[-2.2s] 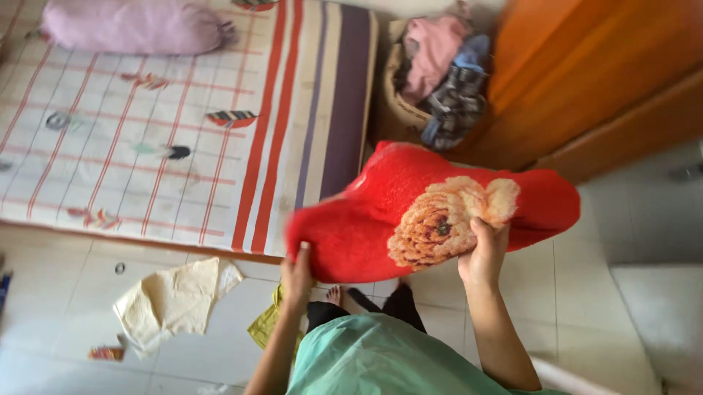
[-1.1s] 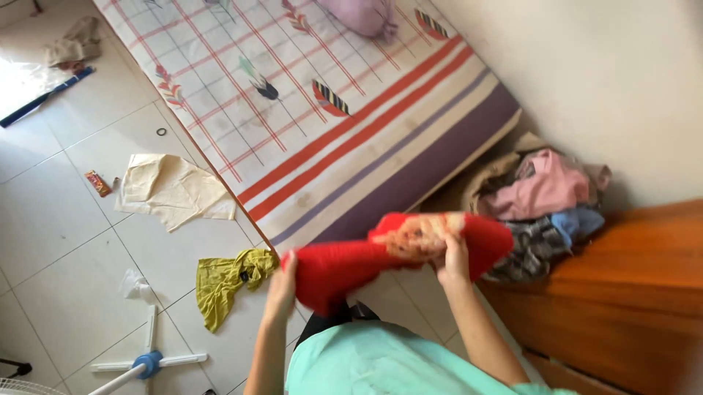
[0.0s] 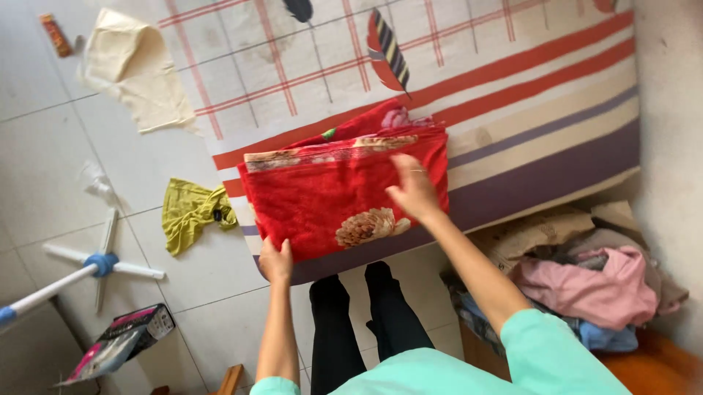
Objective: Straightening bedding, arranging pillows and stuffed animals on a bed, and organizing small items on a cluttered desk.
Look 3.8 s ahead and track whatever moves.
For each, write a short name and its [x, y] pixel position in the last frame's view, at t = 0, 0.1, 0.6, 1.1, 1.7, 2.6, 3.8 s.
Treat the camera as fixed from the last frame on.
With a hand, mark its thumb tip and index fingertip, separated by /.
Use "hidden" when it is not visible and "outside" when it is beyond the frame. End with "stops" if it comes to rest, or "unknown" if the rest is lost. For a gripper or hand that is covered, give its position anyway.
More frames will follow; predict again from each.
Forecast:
red floral blanket: [343, 189] [343, 189] [364, 333] outside [427, 202] [254, 289] [254, 289]
left hand: [287, 239]/[271, 237] [304, 249]/[298, 238] [291, 311]/[275, 294] outside [41, 315]/[55, 331] [311, 336]/[291, 320] outside
right hand: [389, 186]/[393, 155] [354, 204]/[327, 184] outside [643, 306]/[639, 267] outside [419, 263]/[417, 248] outside

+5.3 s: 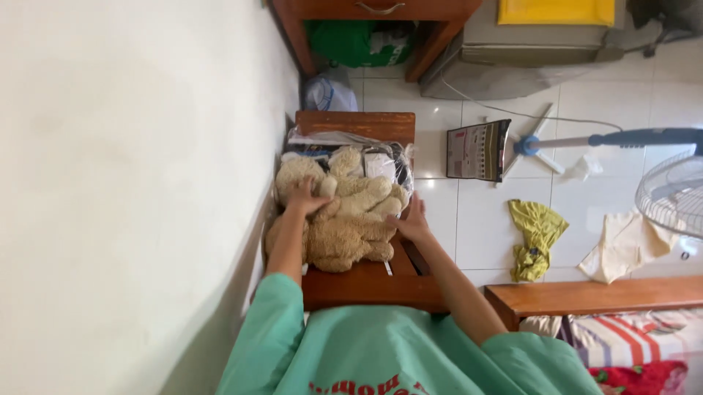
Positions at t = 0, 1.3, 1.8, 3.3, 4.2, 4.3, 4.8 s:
brown teddy bear: [335, 241] [601, 301] outside outside outside outside outside
large cream teddy bear: [324, 189] outside outside outside outside outside outside
small white teddy bear: [360, 181] [660, 373] outside outside outside outside outside
left hand: [333, 203]/[309, 176] [628, 304]/[645, 289] outside outside outside outside outside
right hand: [381, 226]/[410, 193] outside outside outside outside outside outside

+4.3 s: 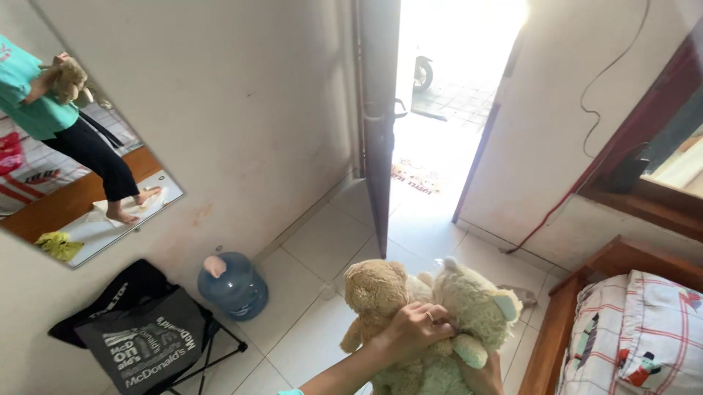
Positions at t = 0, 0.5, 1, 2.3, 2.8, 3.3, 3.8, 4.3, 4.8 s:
brown teddy bear: [381, 324] [486, 265] [559, 257] outside outside outside outside stops
large cream teddy bear: [470, 320] [592, 298] outside outside outside outside outside outside outside
small white teddy bear: [428, 371] [527, 295] [632, 332] outside outside outside stops
left hand: [444, 332]/[450, 330] [538, 264]/[529, 248] [611, 266]/[613, 255] outside outside outside outside outside outside
right hand: [453, 348]/[459, 331] [551, 310]/[561, 300] [644, 373]/[667, 375] outside outside outside outside outside outside

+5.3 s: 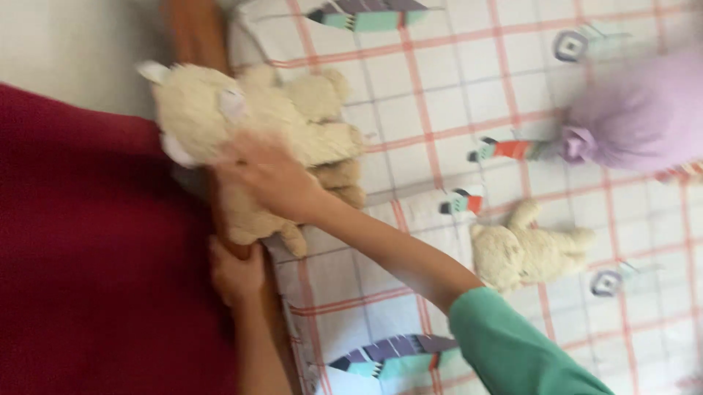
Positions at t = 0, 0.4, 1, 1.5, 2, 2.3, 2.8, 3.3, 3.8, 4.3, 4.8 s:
small white teddy bear: [527, 251] [542, 253] [423, 149] [332, 146] [326, 135] [331, 159] [334, 170] [326, 166] stops
checked feather-print pillow: [384, 324] [384, 324] [384, 324] [384, 324] [384, 324] [384, 324] [384, 324] [384, 324] [376, 322] [370, 346] [388, 364]
left hand: [256, 241]/[212, 235] [264, 236]/[223, 223] [242, 241]/[198, 235] [249, 246]/[203, 242] [249, 240]/[205, 235] [250, 240]/[204, 236] [249, 236]/[203, 231] [250, 239]/[204, 234] outside/[350, 392] outside outside
right hand: [248, 182]/[212, 166] [502, 267]/[514, 231] [370, 190]/[405, 149] [322, 168]/[307, 149] [321, 147]/[306, 119] [328, 180]/[329, 153] [322, 208]/[319, 167] [373, 271]/[373, 242] outside/[467, 378] outside outside

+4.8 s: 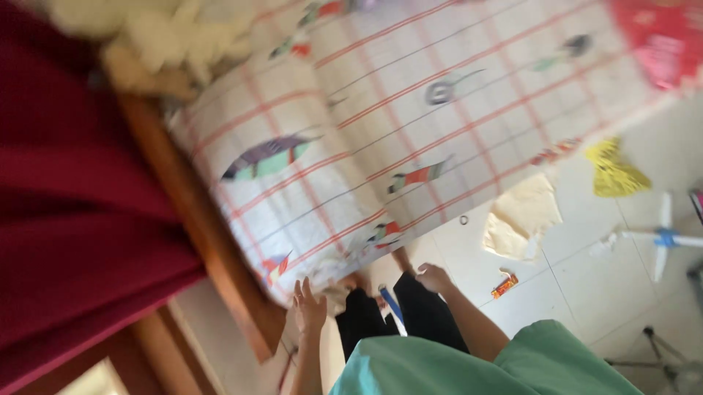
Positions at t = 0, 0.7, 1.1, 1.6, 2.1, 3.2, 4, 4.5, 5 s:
left hand: [324, 292]/[302, 274] [511, 290]/[507, 268] [618, 303]/[633, 285] [681, 314]/[700, 306] outside outside outside outside outside
right hand: [416, 276]/[419, 268] [548, 331]/[547, 326] [623, 346]/[617, 341] [661, 387]/[657, 382] outside outside outside outside outside

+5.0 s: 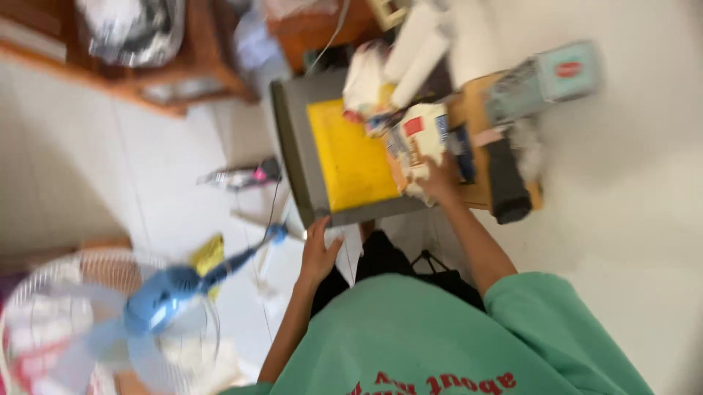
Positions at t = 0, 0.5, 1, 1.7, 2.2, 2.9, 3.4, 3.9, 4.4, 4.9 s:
blue and white standing fan: [154, 305] [154, 305] [167, 312] [185, 287] [131, 300] outside [32, 193] [51, 175] outside outside
left hand: [341, 241]/[327, 218] [245, 357]/[253, 353] outside/[184, 378] [131, 373]/[156, 345] outside outside outside outside [122, 208]/[122, 192] [155, 217]/[159, 206]
right hand: [414, 179]/[423, 155] [323, 231]/[318, 199] [183, 330]/[137, 302] [191, 318]/[146, 287] [140, 335]/[101, 298] outside [13, 229]/outside [14, 181]/outside [192, 189]/[201, 180] [234, 196]/[240, 192]

